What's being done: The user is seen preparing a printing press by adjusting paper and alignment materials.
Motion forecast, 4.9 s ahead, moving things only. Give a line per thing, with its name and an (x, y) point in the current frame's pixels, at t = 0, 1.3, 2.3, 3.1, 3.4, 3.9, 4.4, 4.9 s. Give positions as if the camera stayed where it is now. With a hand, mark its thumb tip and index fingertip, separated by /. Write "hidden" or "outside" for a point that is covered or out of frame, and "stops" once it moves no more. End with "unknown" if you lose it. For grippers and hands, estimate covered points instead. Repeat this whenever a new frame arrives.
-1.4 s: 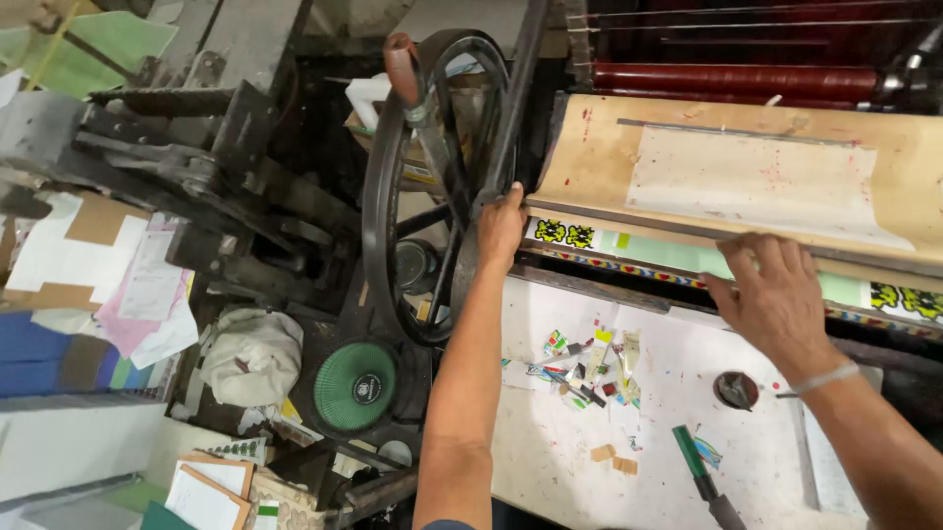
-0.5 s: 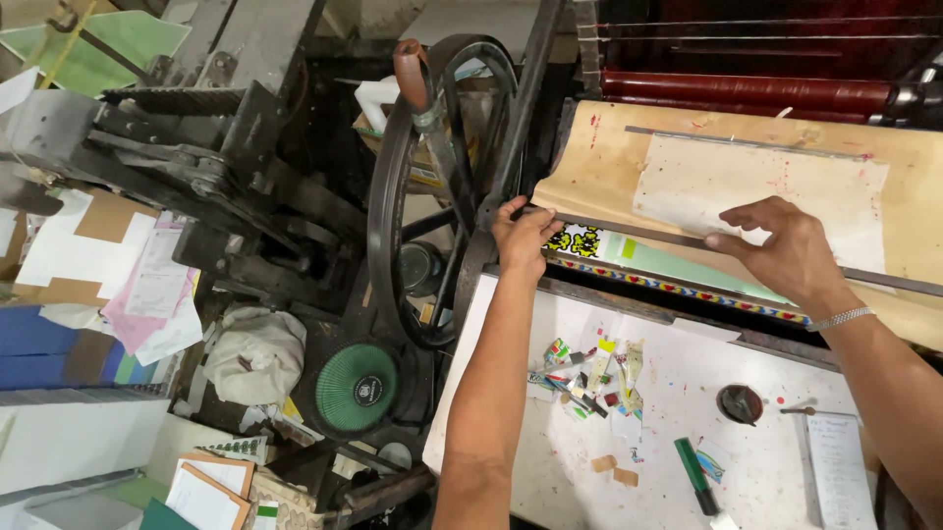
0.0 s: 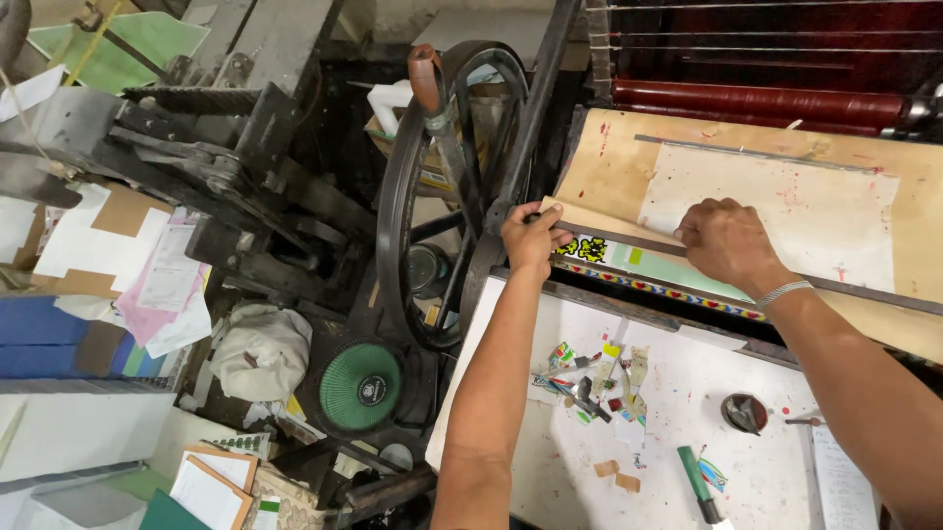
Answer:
ink-stained brown cover sheet with white patch: (759, 203) (759, 166) (749, 201) (807, 112) (824, 98) (809, 164) (792, 153) (792, 153)
plain brown packing sheet: hidden (735, 177) (725, 267) (787, 227) (779, 231) (754, 257) stops
left hand: (557, 205)/(546, 204) (561, 155)/(572, 169) (581, 245)/(530, 226) (657, 291)/(650, 240) (656, 285)/(668, 261) (689, 256)/(723, 195) (694, 265)/(712, 200) (691, 262)/(706, 211)
right hand: (690, 234)/(690, 237) (724, 191)/(752, 164) (711, 267)/(732, 264) (806, 94)/(810, 104) (808, 93)/(822, 101) (769, 206)/(770, 195) (724, 284)/(735, 239) (724, 282)/(736, 241)

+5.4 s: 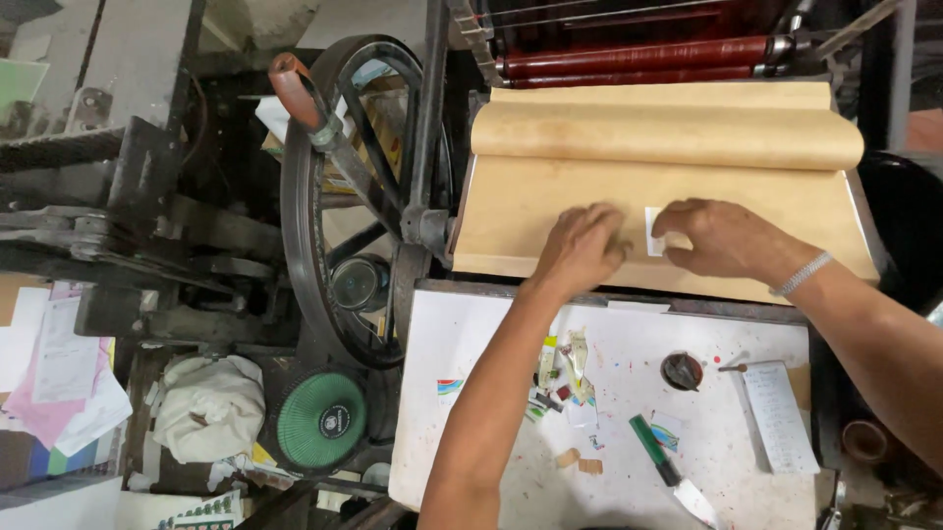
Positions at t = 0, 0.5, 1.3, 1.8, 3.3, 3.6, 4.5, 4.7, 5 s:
small white paper strip: (654, 231) (654, 231) (654, 231) (654, 231) (679, 192) (651, 213) (667, 183) (660, 194) (718, 193)
left hand: (625, 248)/(619, 217) (636, 287)/(620, 252) (605, 278)/(604, 286) (635, 242)/(625, 243) (632, 258)/(645, 267) (625, 234)/(622, 220) (643, 248)/(631, 233) (643, 246)/(632, 229) (626, 240)/(631, 222)
right hand: (673, 252)/(658, 233) (674, 258)/(682, 255) (690, 295)/(678, 250) (709, 241)/(703, 235) (703, 171)/(697, 184) (652, 228)/(658, 201) (666, 192)/(671, 198) (666, 196)/(666, 202) (705, 204)/(700, 216)

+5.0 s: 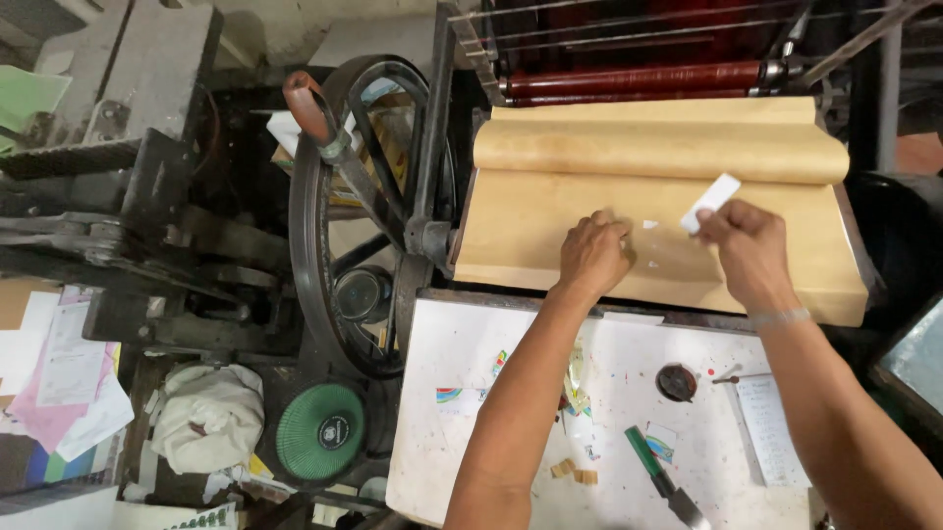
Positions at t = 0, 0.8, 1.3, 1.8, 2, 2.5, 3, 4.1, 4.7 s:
small white paper strip: (710, 203) (611, 394) stops
left hand: (624, 250)/(629, 232) (628, 247)/(631, 231) (641, 241)/(633, 216) stops
right hand: (699, 215)/(695, 227) (652, 321)/(661, 314) (671, 238)/(653, 231) (681, 233)/(660, 223) (673, 232)/(663, 226) (652, 225)/(665, 218) (669, 237)/(665, 223) (669, 228)/(661, 223) (650, 229)/(659, 219)

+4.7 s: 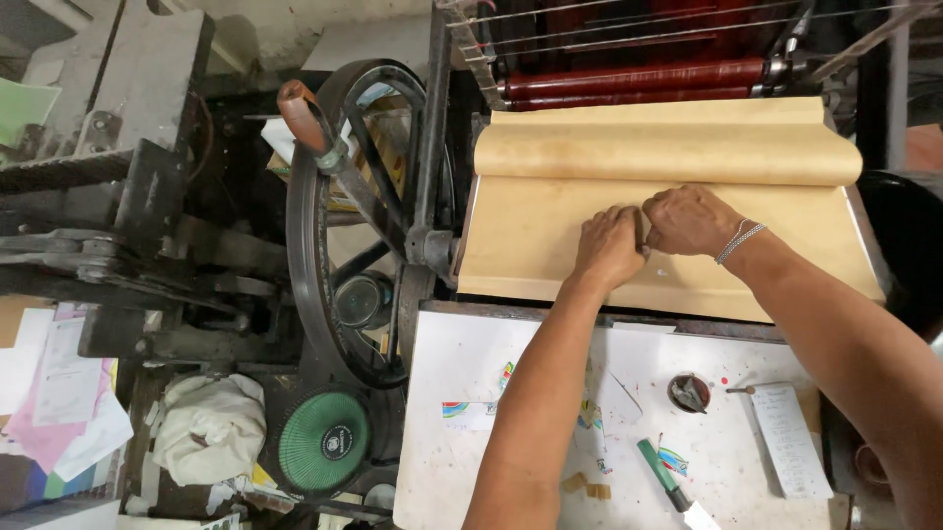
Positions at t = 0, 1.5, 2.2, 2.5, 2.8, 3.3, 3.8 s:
plain brown packing sheet: (667, 241) (665, 233) (676, 212) (674, 189) (670, 190) (665, 147) (668, 143)
light green printed sheet: hidden (655, 271) (655, 271) (655, 271) (655, 271) (649, 240) (660, 239)
left hand: (644, 247)/(636, 214) (483, 272)/(459, 239) (506, 281)/(509, 271) (514, 287)/(517, 273) (535, 264)/(527, 246) (571, 251)/(520, 215) (552, 212)/(547, 212)
right hand: (653, 230)/(662, 218) (719, 272)/(703, 246) (725, 198)/(716, 191) (751, 193)/(735, 186) (763, 202)/(745, 192) (803, 156)/(784, 152) (812, 124)/(787, 119)

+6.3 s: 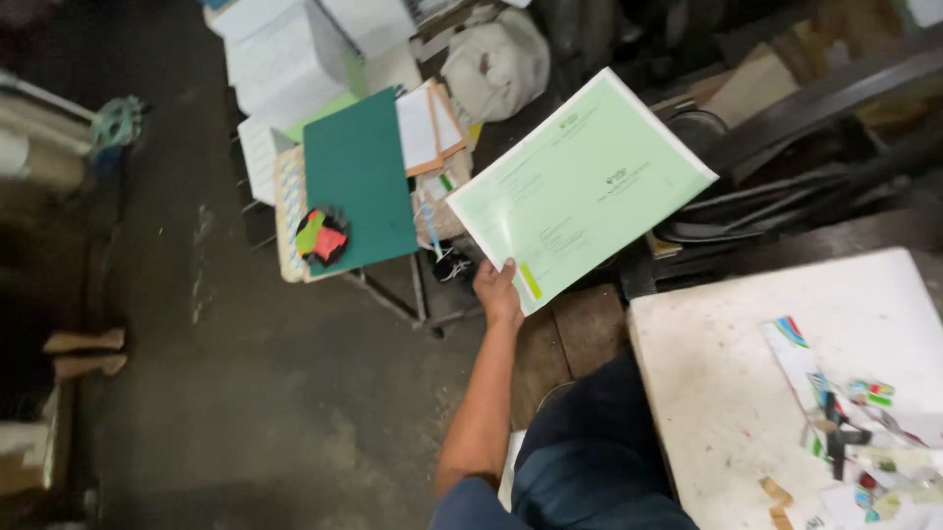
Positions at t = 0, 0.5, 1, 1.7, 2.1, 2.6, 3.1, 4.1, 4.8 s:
light green printed sheet: (581, 188) (373, 243) (413, 234) (554, 204) stops
left hand: (512, 258)/(510, 252) (386, 320)/(377, 313) unknown

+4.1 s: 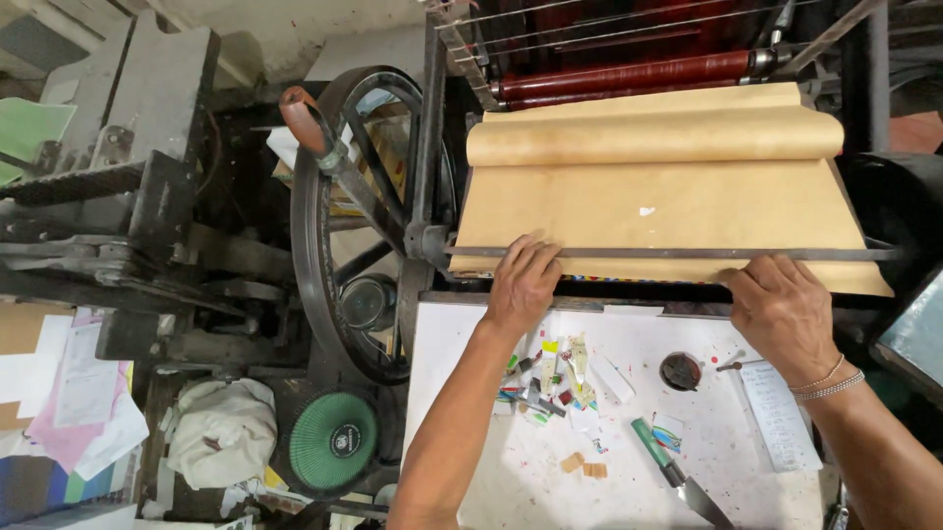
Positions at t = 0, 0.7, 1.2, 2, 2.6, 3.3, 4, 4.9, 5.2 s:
long metal clamp bar: (670, 253) (665, 277) (666, 275) (658, 276) (665, 276) (667, 279) (664, 279) stops
left hand: (552, 273)/(554, 265) (576, 297)/(585, 289) (582, 291)/(590, 287) (467, 288)/(473, 282) (471, 290)/(477, 284) (474, 288)/(480, 283) (472, 289)/(479, 287) (497, 303)/(487, 267) (493, 306)/(484, 274)
right hand: (744, 291)/(724, 278) (734, 297)/(724, 298) (802, 310)/(785, 299) (798, 312)/(781, 303) (800, 312)/(793, 298) (794, 325)/(786, 302) (794, 323)/(793, 287) (643, 225)/(656, 178) (622, 237)/(638, 183)

